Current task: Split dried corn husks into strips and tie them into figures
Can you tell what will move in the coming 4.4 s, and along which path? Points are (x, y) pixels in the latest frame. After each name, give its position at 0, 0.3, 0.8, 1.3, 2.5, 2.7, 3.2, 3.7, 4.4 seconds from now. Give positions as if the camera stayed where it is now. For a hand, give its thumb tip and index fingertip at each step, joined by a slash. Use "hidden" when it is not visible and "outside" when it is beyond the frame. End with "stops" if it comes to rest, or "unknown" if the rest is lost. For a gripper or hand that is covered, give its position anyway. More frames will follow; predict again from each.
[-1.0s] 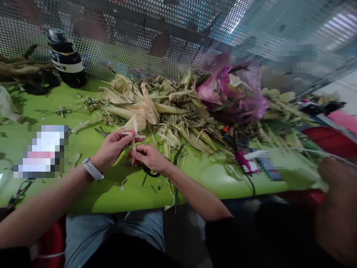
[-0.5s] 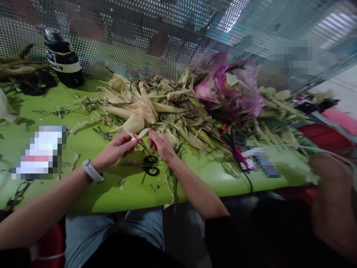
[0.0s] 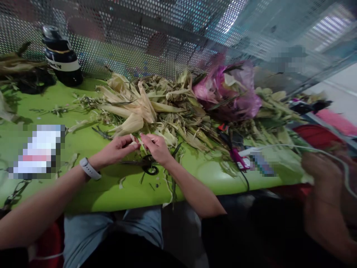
knotted thin husk strip: (138, 141) (140, 142) (139, 140) (141, 141) (140, 133) (140, 135) (138, 139) (138, 141) (139, 144)
left hand: (140, 145)/(138, 150) (139, 143)/(137, 149) (139, 143)/(139, 139) (136, 141)/(139, 137) (136, 139)/(137, 128) (132, 133)/(134, 128) (139, 141)/(141, 138) (141, 148)/(143, 149) (143, 148)/(140, 154)
right hand: (141, 135)/(148, 148) (145, 132)/(149, 146) (141, 138)/(146, 149) (143, 135)/(142, 140) (144, 133)/(142, 136) (144, 132)/(143, 137) (139, 139)/(139, 143) (139, 142)/(136, 141) (139, 138)/(145, 146)

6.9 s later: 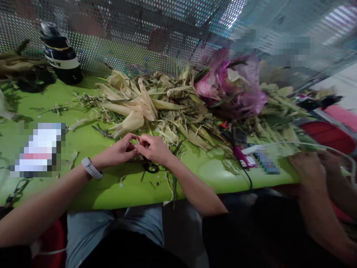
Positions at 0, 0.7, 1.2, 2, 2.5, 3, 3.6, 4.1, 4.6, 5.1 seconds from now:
knotted thin husk strip: (136, 144) (138, 149) (136, 142) (137, 143) (135, 136) (132, 137) (131, 140) (132, 137) (146, 133) (133, 137)
left hand: (141, 153)/(140, 145) (140, 147)/(141, 149) (138, 145)/(135, 148) (135, 141)/(137, 144) (129, 130)/(132, 128) (136, 141)/(135, 136) (136, 139)/(137, 139) (115, 117)/(119, 124) (98, 105)/(104, 117) (90, 105)/(97, 113)
right hand: (134, 146)/(143, 148) (137, 140)/(142, 148) (139, 141)/(146, 148) (138, 140)/(143, 147) (140, 137)/(137, 137) (141, 140)/(135, 137) (138, 141)/(136, 140) (144, 132)/(144, 135) (154, 123)/(158, 131) (193, 110)/(184, 116)

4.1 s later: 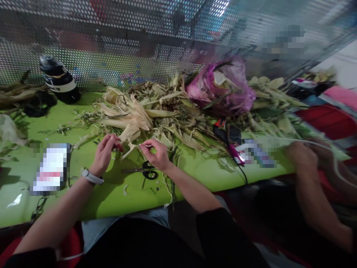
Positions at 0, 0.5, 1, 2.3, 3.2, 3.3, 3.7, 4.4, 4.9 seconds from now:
knotted thin husk strip: (132, 148) (144, 143) (133, 148) stops
short pale husk strip: hidden hidden hidden (154, 124) (147, 114) hidden hidden hidden hidden
left hand: (114, 136)/(118, 141) (99, 130)/(105, 137) (92, 129)/(99, 134) (121, 142)/(123, 148) (121, 144)/(122, 149) (120, 144)/(121, 149) (123, 146)/(123, 151) stops
right hand: (141, 147)/(142, 149) (149, 138)/(154, 144) (181, 124)/(174, 128) (161, 135)/(162, 140) (152, 117)/(150, 117) (150, 114)/(148, 112) (152, 106)/(150, 99) (150, 101)/(147, 96) (154, 98)/(154, 99)

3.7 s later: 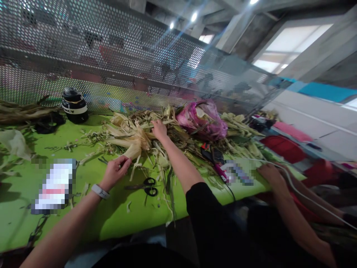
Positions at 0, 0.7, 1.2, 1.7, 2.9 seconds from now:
bundle of pale corn husks: (136, 137) (136, 137) (136, 137) (136, 137) (145, 134)
right hand: (153, 129)/(151, 123) (151, 125)/(148, 121) (154, 123)/(154, 124) (159, 123)/(156, 122) (163, 132)/(160, 132)

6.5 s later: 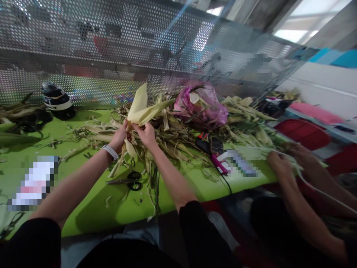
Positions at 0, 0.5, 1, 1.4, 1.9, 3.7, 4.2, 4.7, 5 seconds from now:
bundle of pale corn husks: (136, 118) (136, 122) (129, 125) (124, 129) (122, 129) (131, 123) (126, 112) (123, 116) (100, 120)
broad dried husk leaf: hidden hidden hidden (115, 120) (119, 124) (106, 126) (101, 121) (98, 147) (102, 147)
right hand: (133, 124)/(136, 123) (134, 123)/(138, 130) (126, 131)/(125, 127) (124, 135)/(120, 130) (125, 135)/(123, 136) (128, 127)/(130, 127) (131, 105)/(130, 110) (131, 112)/(136, 109) (132, 175)/(133, 174)

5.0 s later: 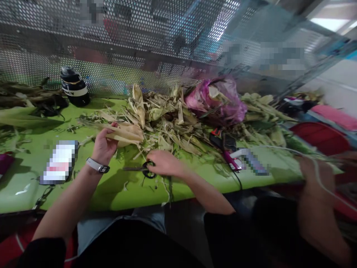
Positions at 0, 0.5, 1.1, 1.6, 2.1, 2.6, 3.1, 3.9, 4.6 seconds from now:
black-handled scissors: (142, 169) (140, 172) (152, 146) (147, 141) stops
broad dried husk leaf: (120, 134) (118, 132) (116, 125) (118, 128) (118, 129) (119, 131) (123, 132) (127, 134) (120, 135)
left hand: (113, 131)/(111, 125) (108, 125)/(109, 127) (114, 127)/(107, 125) (117, 128)/(111, 126) (116, 129)/(112, 128) (118, 130)/(114, 129) (123, 132)/(119, 129) (128, 135)/(125, 133) (125, 133)/(122, 133)
right hand: (149, 163)/(148, 162) (150, 173)/(147, 169) (152, 153)/(153, 154) (143, 148)/(147, 150) (142, 151)/(149, 153) (143, 151)/(153, 153) unknown

